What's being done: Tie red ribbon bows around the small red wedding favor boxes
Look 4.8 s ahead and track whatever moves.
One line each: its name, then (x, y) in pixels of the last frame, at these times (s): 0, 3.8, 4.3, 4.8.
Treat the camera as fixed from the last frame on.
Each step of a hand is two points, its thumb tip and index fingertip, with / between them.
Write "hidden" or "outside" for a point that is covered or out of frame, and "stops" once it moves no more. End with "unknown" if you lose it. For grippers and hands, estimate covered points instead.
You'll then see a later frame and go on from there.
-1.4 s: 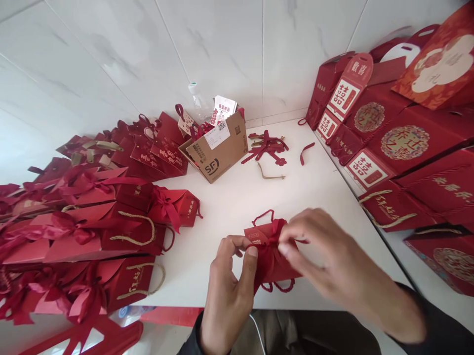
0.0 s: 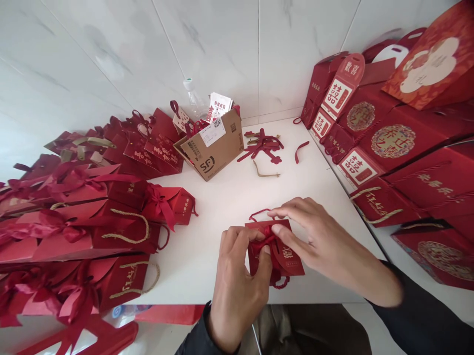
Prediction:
small red favor box with tied bow and white label: (274, 250) (142, 190) stops
small red favor box with rounded flaps and red cord handles: (434, 185) (434, 185) (447, 185) (285, 209)
right hand: (278, 224)/(271, 223) (307, 218)/(296, 219) (473, 175)/(450, 165) (314, 227)/(292, 226)

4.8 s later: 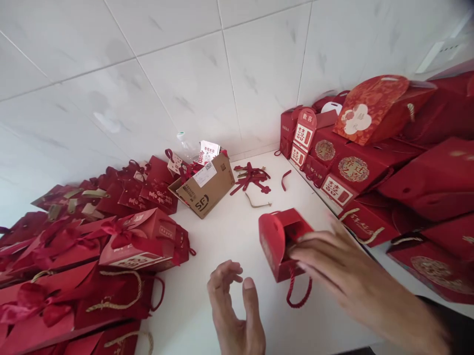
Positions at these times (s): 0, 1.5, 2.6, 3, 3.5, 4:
small red favor box with rounded flaps and red cord handles: (285, 243) (267, 253) (271, 262) (270, 264) (275, 265) (282, 266)
left hand: (242, 278)/(232, 267) (246, 257)/(262, 255) (254, 275)/(254, 258) (257, 281)/(262, 250) (250, 266)/(251, 233) (258, 269)/(252, 241)
right hand: (314, 261)/(293, 263) (282, 263)/(279, 248) (296, 268)/(278, 270) (268, 264)/(268, 268) (280, 261)/(263, 261) (294, 256)/(275, 256)

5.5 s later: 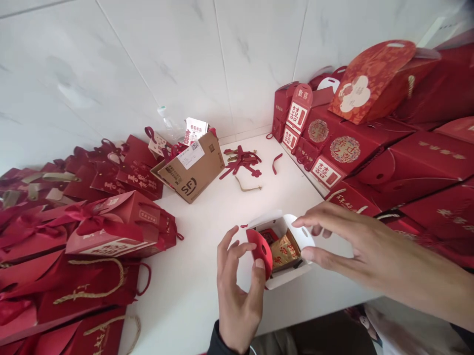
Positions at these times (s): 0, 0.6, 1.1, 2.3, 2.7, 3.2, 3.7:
small red favor box with rounded flaps and red cord handles: (277, 250) (276, 254) (274, 253) (286, 273) (290, 272) (293, 270) (289, 262)
left hand: (254, 257)/(256, 250) (259, 253)/(254, 235) (262, 256)/(252, 242) (267, 255)/(252, 228) (244, 260)/(262, 249) (281, 285)/(265, 261) (279, 267)/(263, 230)
right hand: (300, 246)/(292, 229) (291, 261)/(279, 249) (289, 244)/(279, 237) (293, 266)/(293, 248) (304, 259)/(297, 256) (316, 245)/(304, 231) (292, 273)/(279, 247)

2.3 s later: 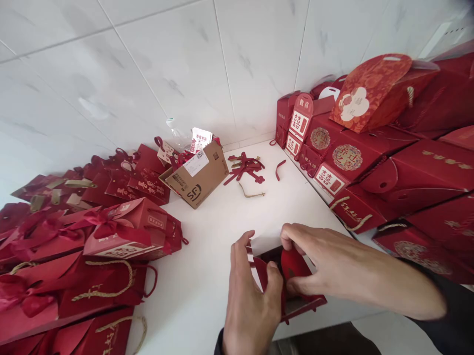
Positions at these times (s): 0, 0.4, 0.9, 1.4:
small red favor box with rounded flaps and red cord handles: (287, 281) (291, 281) (294, 278) (290, 270)
left hand: (269, 262)/(255, 235) (247, 266)/(264, 257) (282, 293)/(267, 268) (280, 274)/(265, 237)
right hand: (295, 275)/(295, 256) (306, 268)/(299, 265) (318, 254)/(307, 239) (294, 281)/(282, 255)

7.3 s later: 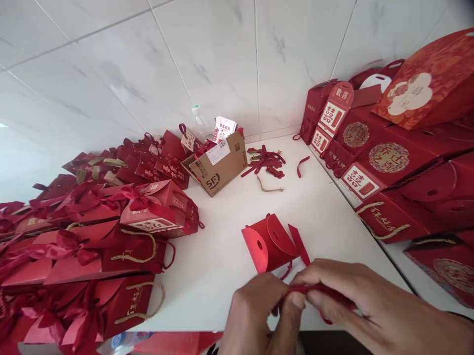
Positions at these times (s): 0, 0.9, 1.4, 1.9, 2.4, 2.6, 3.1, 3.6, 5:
small red favor box with rounded flaps and red cord handles: (270, 245) (270, 253) (271, 252) (272, 252) (266, 258) (267, 259) (264, 261) (264, 262) (281, 255)
long red satin ribbon: (307, 288) (322, 278) (320, 282) (320, 284) (323, 298) (322, 299) (327, 310) (327, 311) (254, 257)
right hand: (311, 298)/(294, 287) (293, 235)/(305, 254) (286, 244)/(299, 262) (283, 241)/(294, 256) (268, 249)/(263, 251) (264, 246)/(265, 253) (260, 251)/(266, 265) (258, 248)/(260, 262) (301, 251)/(296, 250)

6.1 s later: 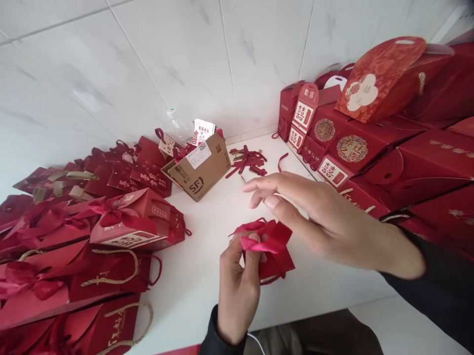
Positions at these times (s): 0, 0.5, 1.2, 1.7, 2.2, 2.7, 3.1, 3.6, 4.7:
long red satin ribbon: (263, 240) (273, 245) (267, 255) (268, 254) (271, 246) (268, 249) (271, 243) (274, 245) (275, 251)
left hand: (257, 237)/(268, 256) (260, 236)/(265, 241) (254, 242)/(260, 235) (258, 243)/(258, 242) (257, 248)/(260, 248) (207, 254)/(229, 245) (230, 248)/(248, 248) (226, 249)/(245, 251) (263, 257)/(258, 278)
right hand: (263, 216)/(237, 206) (285, 232)/(296, 247) (270, 240)/(270, 244) (273, 236)/(271, 239) (280, 239)/(279, 240) (290, 228)/(289, 235) (292, 221)/(291, 230) (293, 226)/(302, 237) (294, 236)/(295, 243)

